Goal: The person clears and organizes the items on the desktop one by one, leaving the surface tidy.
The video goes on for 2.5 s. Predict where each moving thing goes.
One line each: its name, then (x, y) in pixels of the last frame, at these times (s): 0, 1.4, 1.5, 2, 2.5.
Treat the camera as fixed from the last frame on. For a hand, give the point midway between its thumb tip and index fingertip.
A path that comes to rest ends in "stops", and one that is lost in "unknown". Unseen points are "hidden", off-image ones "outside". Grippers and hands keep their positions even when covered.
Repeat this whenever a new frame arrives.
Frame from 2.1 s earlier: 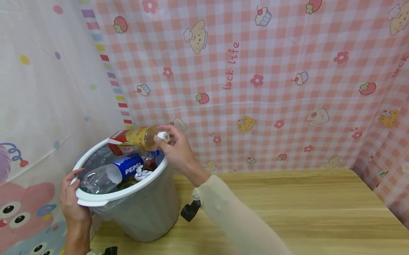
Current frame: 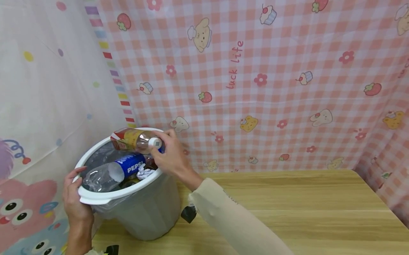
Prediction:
left hand: (87, 170) (87, 170) (87, 170) (86, 169) (76, 165)
right hand: (152, 139) (147, 151) stops

